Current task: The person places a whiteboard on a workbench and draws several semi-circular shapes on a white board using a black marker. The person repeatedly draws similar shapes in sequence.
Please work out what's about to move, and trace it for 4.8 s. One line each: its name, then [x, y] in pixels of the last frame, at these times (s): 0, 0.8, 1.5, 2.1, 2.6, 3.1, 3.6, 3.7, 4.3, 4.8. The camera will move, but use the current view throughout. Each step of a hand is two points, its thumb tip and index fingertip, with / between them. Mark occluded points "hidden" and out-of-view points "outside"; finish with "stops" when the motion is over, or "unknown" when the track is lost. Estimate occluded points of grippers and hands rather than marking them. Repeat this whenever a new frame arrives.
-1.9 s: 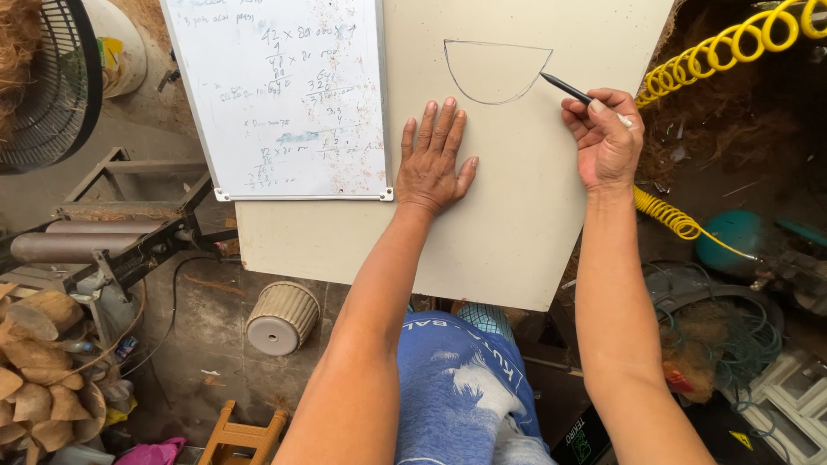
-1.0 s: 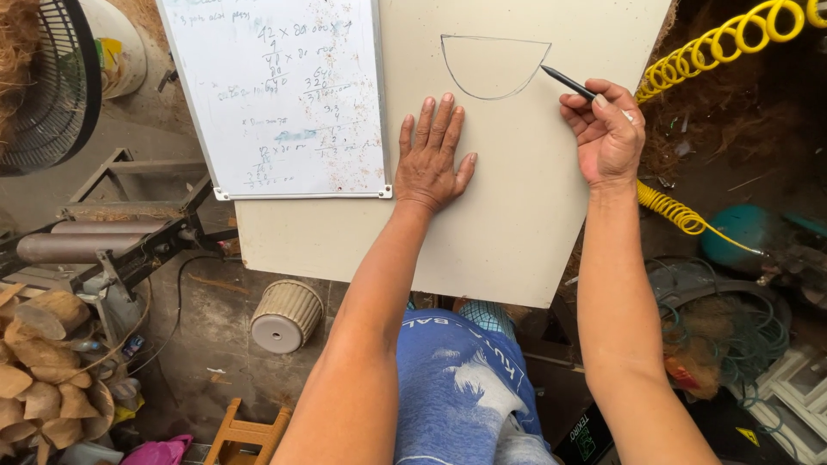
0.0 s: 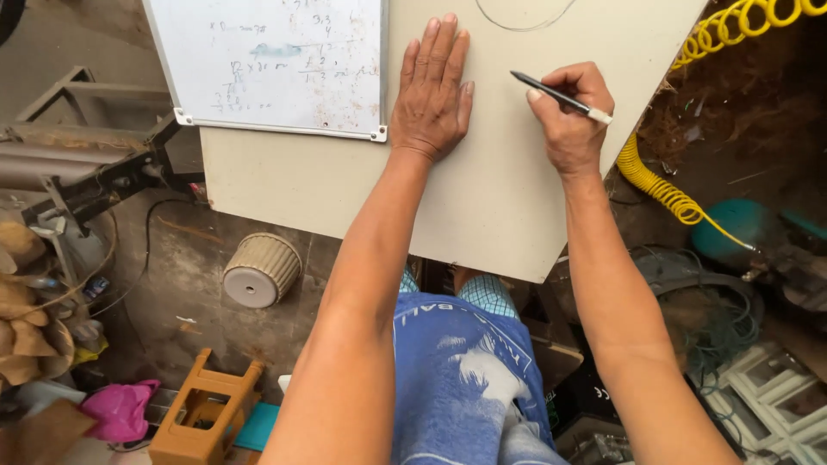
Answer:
black marker with white end: [561, 97] [516, 92] [512, 97] [516, 113] [526, 124] [571, 108] [564, 109] stops
left hand: [468, 85]/[466, 34] [442, 80]/[452, 32] stops
right hand: [537, 89]/[548, 82] [491, 78]/[499, 82] [489, 85]/[497, 89] [492, 101]/[499, 105] [504, 113]/[511, 115] [551, 91]/[556, 95] [544, 91]/[550, 94] [543, 90]/[549, 93] [542, 90]/[548, 94] [537, 95]/[544, 98]

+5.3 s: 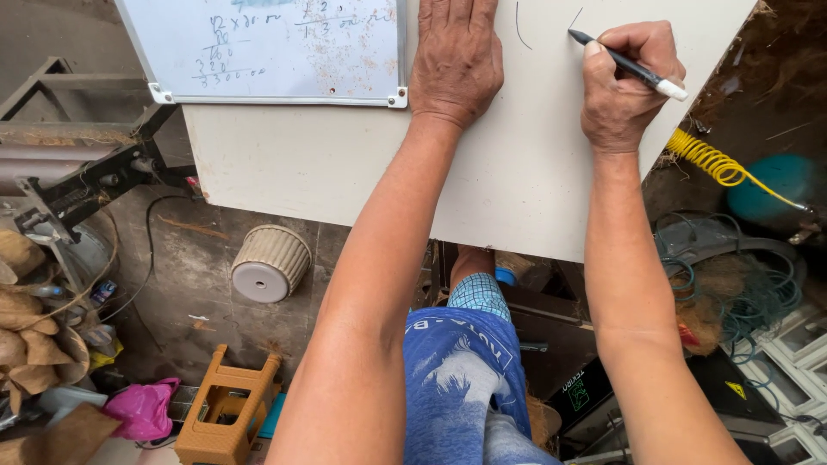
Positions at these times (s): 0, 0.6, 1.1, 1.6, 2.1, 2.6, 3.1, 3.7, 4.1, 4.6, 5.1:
black marker with white end: [628, 63] [615, 73] [606, 76] [601, 77] [597, 75] [635, 63] [585, 61] [564, 57] stops
right hand: [602, 49]/[608, 50] [589, 59]/[595, 61] [577, 62]/[585, 64] [569, 61]/[580, 65] [565, 59]/[575, 65] [597, 45]/[607, 45] [569, 43]/[580, 43] [551, 44]/[567, 47] stops

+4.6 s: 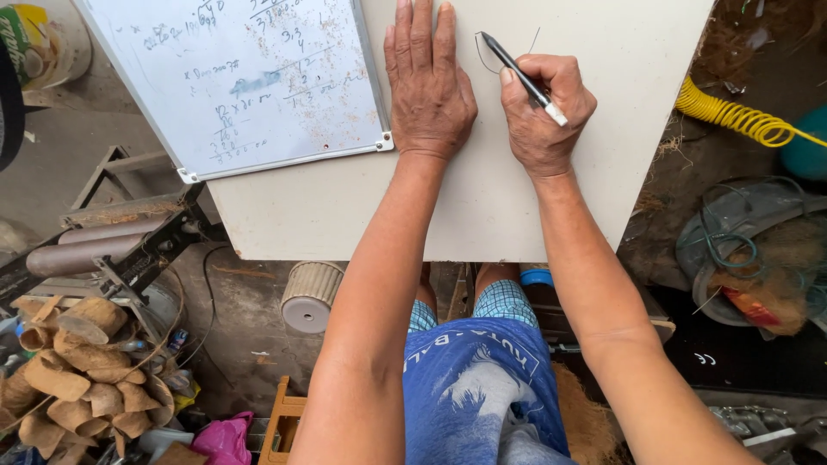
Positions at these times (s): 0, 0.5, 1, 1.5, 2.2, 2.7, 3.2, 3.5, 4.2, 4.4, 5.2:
black marker with white end: [523, 78] [523, 80] [540, 81] [561, 81] [581, 81] [532, 74] [523, 76] stops
right hand: [510, 71]/[525, 73] [509, 72]/[524, 73] [527, 72]/[544, 76] [549, 73]/[564, 75] [568, 69]/[583, 73] [517, 68]/[533, 67] [507, 69]/[525, 68] stops

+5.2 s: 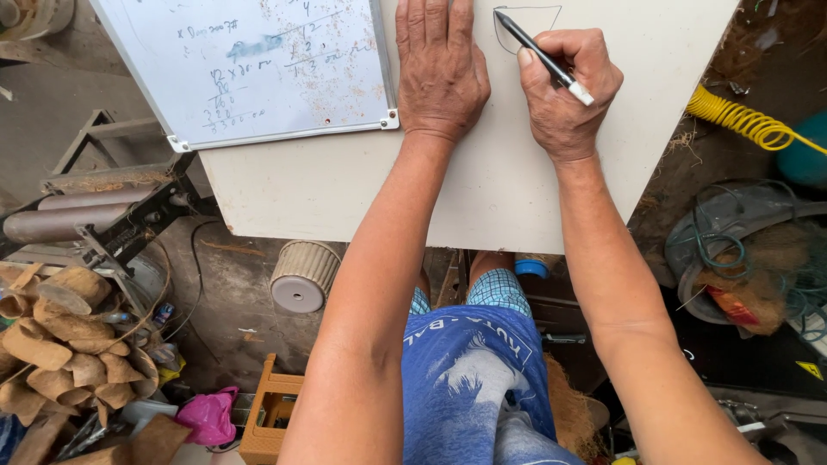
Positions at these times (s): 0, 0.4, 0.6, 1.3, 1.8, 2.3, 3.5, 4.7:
black marker with white end: [543, 57] [553, 64] [558, 67] [615, 60] [611, 57] [602, 63] [622, 116] [608, 393]
left hand: [465, 43]/outside [463, 43]/outside [463, 43]/outside [464, 47]/outside [463, 47]/outside [464, 45]/outside [464, 50]/outside [475, 232]/[483, 216]
right hand: [527, 49]/[546, 49] [538, 56]/[555, 54] [543, 58]/[561, 55] [601, 47]/[618, 51] [595, 45]/[613, 49] [587, 52]/[604, 54] [608, 108]/[622, 99] [602, 389]/[602, 376]

